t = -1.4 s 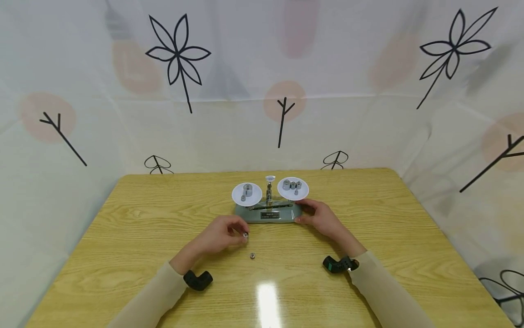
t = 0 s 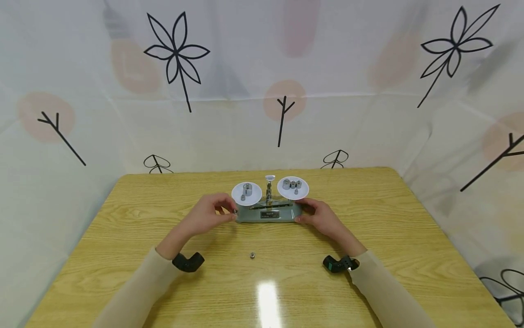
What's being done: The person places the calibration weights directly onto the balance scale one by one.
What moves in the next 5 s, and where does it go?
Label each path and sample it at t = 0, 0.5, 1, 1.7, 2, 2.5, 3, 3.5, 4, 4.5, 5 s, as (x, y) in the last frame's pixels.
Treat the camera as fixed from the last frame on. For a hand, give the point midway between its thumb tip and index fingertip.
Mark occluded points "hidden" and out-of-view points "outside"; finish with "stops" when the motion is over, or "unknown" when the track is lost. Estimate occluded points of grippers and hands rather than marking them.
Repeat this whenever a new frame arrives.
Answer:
small silver calibration weight: (235, 211) (237, 205) (238, 201) (239, 198) stops
left hand: (244, 216) (246, 209) (246, 204) (247, 198) (247, 196) (246, 195) (246, 195) (245, 195) (245, 198) (249, 208) (255, 223)

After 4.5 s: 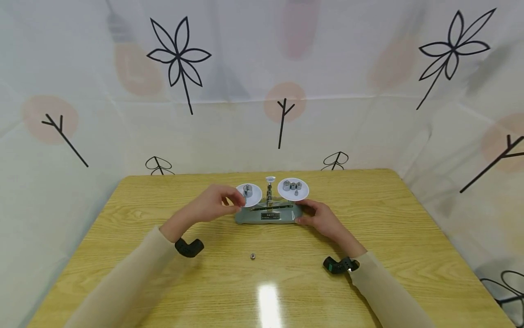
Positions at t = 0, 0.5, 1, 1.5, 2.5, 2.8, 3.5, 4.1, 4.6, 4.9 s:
tiny silver calibration weight: (253, 256) (253, 256) (253, 256) (253, 256) (253, 258) (261, 262) (260, 266) (261, 265) (258, 253) (254, 243)
left hand: (250, 209) (255, 224) (259, 245) (260, 255) (260, 261) (261, 261) (269, 270) (268, 267) (265, 255) (262, 245)

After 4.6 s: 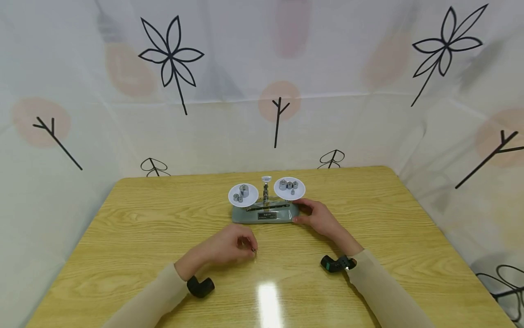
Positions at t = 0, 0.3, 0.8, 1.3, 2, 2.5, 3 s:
tiny silver calibration weight: (255, 253) (251, 243) (247, 225) (245, 213) (244, 203) (244, 202) hidden
left hand: (262, 255) (259, 246) (256, 229) (253, 216) (252, 203) (253, 203) unknown

